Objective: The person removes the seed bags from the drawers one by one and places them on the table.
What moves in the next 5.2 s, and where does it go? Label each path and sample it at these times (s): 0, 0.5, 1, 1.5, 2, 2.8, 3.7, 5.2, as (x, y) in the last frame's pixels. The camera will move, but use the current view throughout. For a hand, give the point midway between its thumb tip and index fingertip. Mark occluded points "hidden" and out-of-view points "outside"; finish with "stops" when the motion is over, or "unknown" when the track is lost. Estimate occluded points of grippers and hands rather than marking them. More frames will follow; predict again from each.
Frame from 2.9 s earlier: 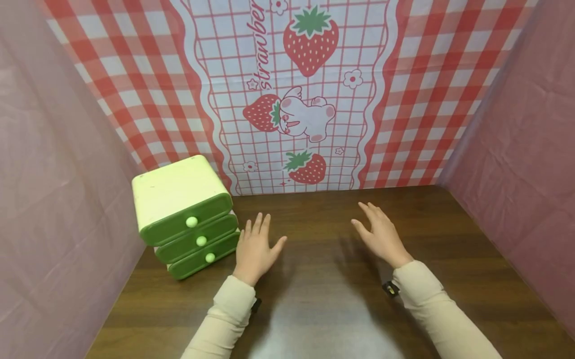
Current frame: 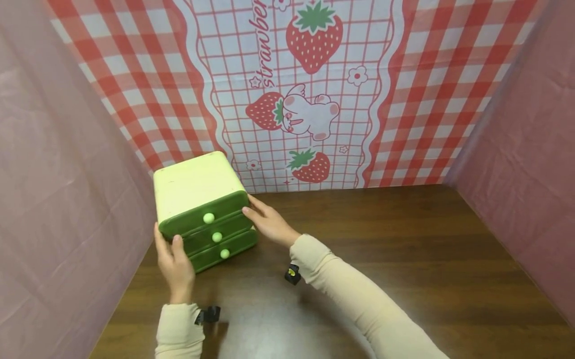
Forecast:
green three-drawer cabinet: (204, 209) (228, 205) (255, 201) (283, 200) (306, 201) (313, 202) stops
green top drawer with round knob: (206, 214) (230, 211) (257, 208) (284, 209) (307, 210) (314, 211) (314, 212) (315, 219)
left hand: (173, 228) (197, 221) (224, 215) (250, 213) (272, 212) (277, 210) (273, 187) (279, 186)
right hand: (252, 200) (276, 199) (302, 202) (330, 207) (356, 213) (366, 216) (338, 219) (315, 226)

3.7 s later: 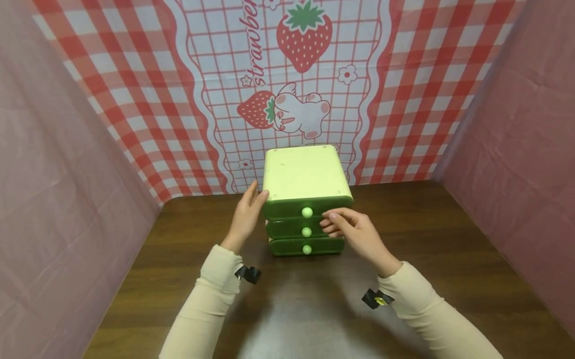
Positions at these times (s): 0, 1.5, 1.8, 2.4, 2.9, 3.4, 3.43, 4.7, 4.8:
green top drawer with round knob: (307, 208) (309, 215) (310, 223) (313, 235) (313, 242) stops
right hand: (331, 215) (309, 222) (311, 234) (315, 256) (314, 274) (316, 281) (316, 281) (346, 252) (340, 244)

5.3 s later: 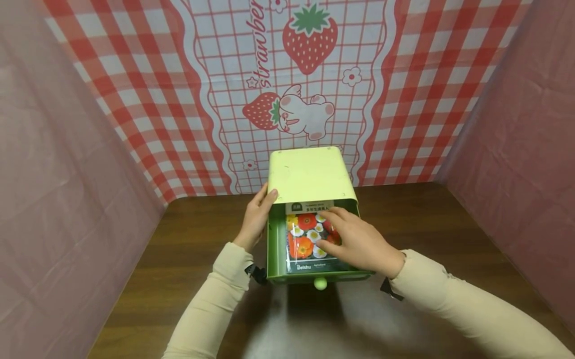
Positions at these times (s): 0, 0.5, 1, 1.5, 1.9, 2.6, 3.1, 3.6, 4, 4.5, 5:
orange and white poppy seed bag: (314, 237) (314, 237) (304, 238) (302, 239) (302, 239) (300, 239) (301, 237) (309, 236) (318, 245) (350, 197) (377, 172)
right hand: (322, 229) (319, 232) (313, 229) (312, 223) (314, 219) (326, 218) (325, 231) (331, 226) (339, 231) (375, 194) (402, 172)

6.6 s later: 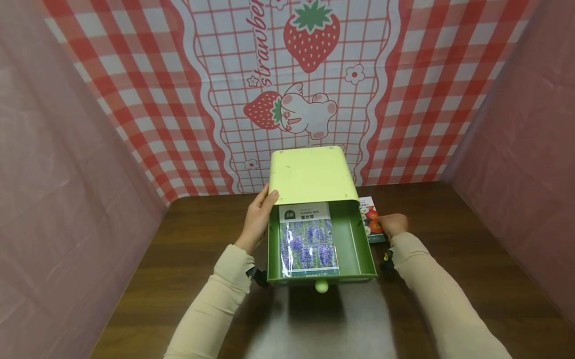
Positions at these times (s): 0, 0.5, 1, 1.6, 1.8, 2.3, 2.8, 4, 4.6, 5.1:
right hand: (383, 223) (385, 224) (382, 214) (364, 186) (352, 197) (325, 229) (318, 237) (315, 228) (325, 216) (326, 224)

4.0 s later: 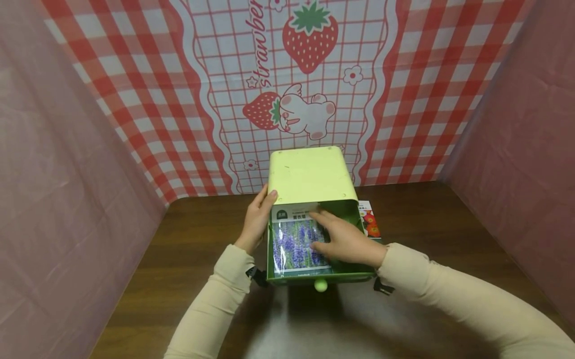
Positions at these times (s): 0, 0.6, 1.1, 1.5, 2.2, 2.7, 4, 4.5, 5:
purple lavender seed bag: (299, 240) (299, 241) (299, 241) (299, 239) (306, 238) (315, 247) hidden (396, 194) (397, 215)
right hand: (315, 228) (324, 215) (325, 224) (325, 224) (331, 219) (338, 231) unknown

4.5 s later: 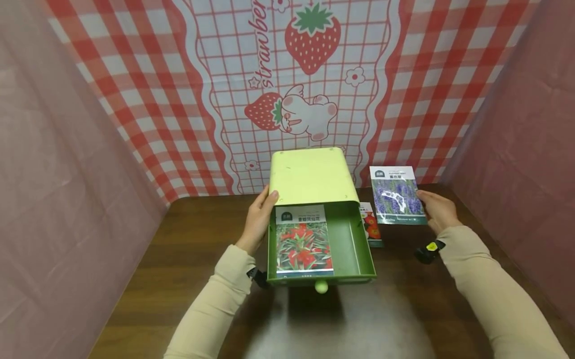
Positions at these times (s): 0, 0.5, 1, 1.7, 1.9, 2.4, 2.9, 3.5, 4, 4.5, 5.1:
purple lavender seed bag: (397, 195) (398, 217) (395, 222) stops
right hand: (418, 191) (418, 209) (417, 218) (413, 222) (414, 222) (413, 205) (391, 181) (342, 208) (319, 234) (315, 241) (313, 238)

